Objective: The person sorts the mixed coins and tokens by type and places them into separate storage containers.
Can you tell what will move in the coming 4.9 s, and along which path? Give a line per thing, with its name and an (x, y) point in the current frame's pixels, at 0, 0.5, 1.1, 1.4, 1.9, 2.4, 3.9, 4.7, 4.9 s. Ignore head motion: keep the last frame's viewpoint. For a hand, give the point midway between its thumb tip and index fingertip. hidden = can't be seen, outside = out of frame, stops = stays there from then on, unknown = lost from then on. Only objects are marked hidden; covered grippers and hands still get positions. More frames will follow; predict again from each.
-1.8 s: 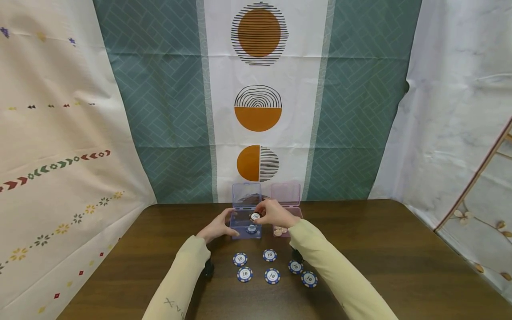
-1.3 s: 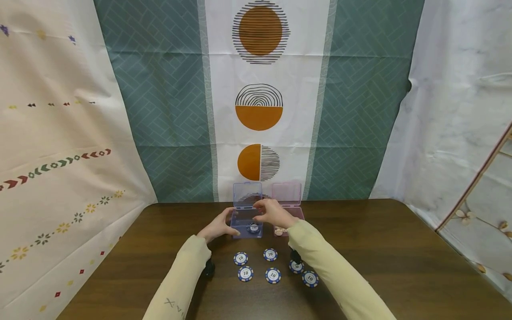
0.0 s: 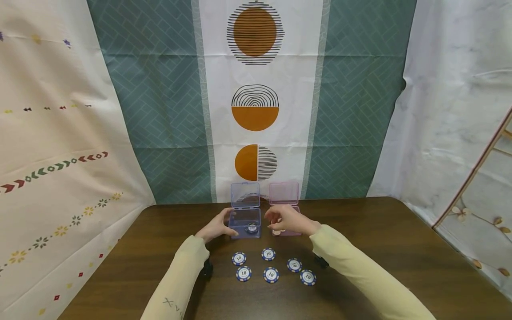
blue and white poker chip: (294, 265) (294, 265) (294, 265) (294, 265) (293, 265) (292, 262) (282, 236) (265, 221) (260, 217)
right hand: (265, 224) (272, 237) (283, 253) (288, 258) (290, 263) (290, 262) (279, 237) (262, 223) (257, 220)

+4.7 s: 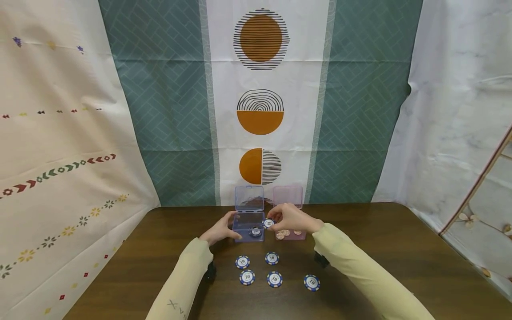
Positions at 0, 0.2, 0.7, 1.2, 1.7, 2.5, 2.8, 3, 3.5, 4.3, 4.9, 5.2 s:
blue and white poker chip: (269, 224) (264, 220) (254, 218) (250, 219) (248, 233) stops
right hand: (266, 226) (261, 223) (252, 220) (247, 221) (249, 218) (263, 221) (273, 231) (279, 239) (294, 256) (306, 276) stops

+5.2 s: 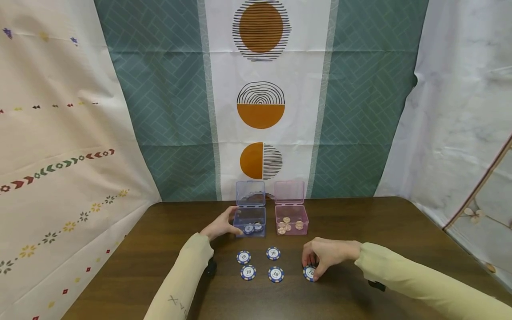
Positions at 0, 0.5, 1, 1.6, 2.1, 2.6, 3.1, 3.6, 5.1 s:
blue and white poker chip: (310, 273) (307, 268) (299, 259) (289, 237) (284, 227) (276, 223) (266, 210) (257, 222) (257, 222)
right hand: (307, 275) (304, 271) (295, 261) (285, 239) (282, 229) (273, 225) (263, 211) (254, 209) (258, 228)

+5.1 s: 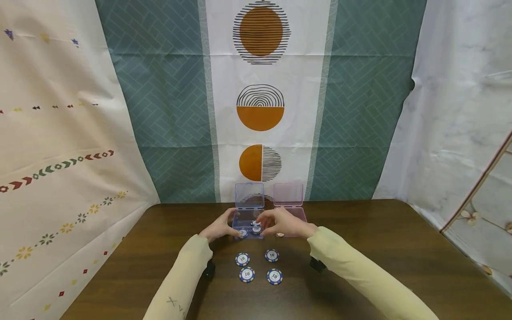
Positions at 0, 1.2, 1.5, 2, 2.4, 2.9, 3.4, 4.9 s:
blue and white poker chip: (272, 255) (272, 255) (272, 255) (272, 255) (272, 255) (272, 255) (272, 254) (261, 234)
right hand: (257, 230) (268, 247) (268, 250) (269, 255) (268, 256) (268, 256) (267, 256) (257, 236)

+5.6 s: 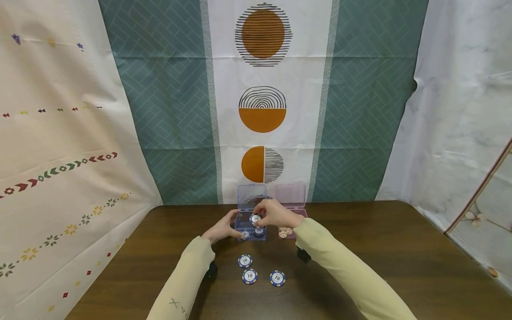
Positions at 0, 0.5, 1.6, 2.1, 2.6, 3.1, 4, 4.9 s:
right hand: (251, 221) (251, 216) (248, 220) (259, 237) (267, 246) (269, 260) (273, 276) (270, 273)

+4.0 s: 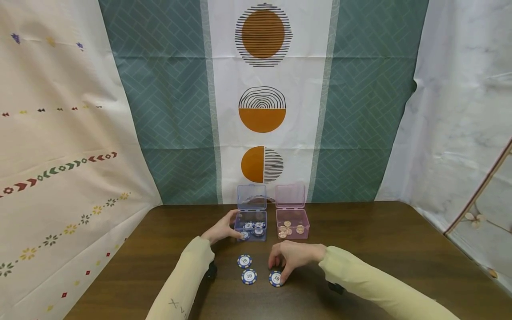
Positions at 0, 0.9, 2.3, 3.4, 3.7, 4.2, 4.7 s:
blue and white poker chip: (276, 278) (274, 271) (268, 238) (258, 213) (256, 214) (259, 234) (259, 234)
right hand: (272, 277) (270, 274) (265, 240) (254, 215) (253, 215) (256, 210) (257, 219)

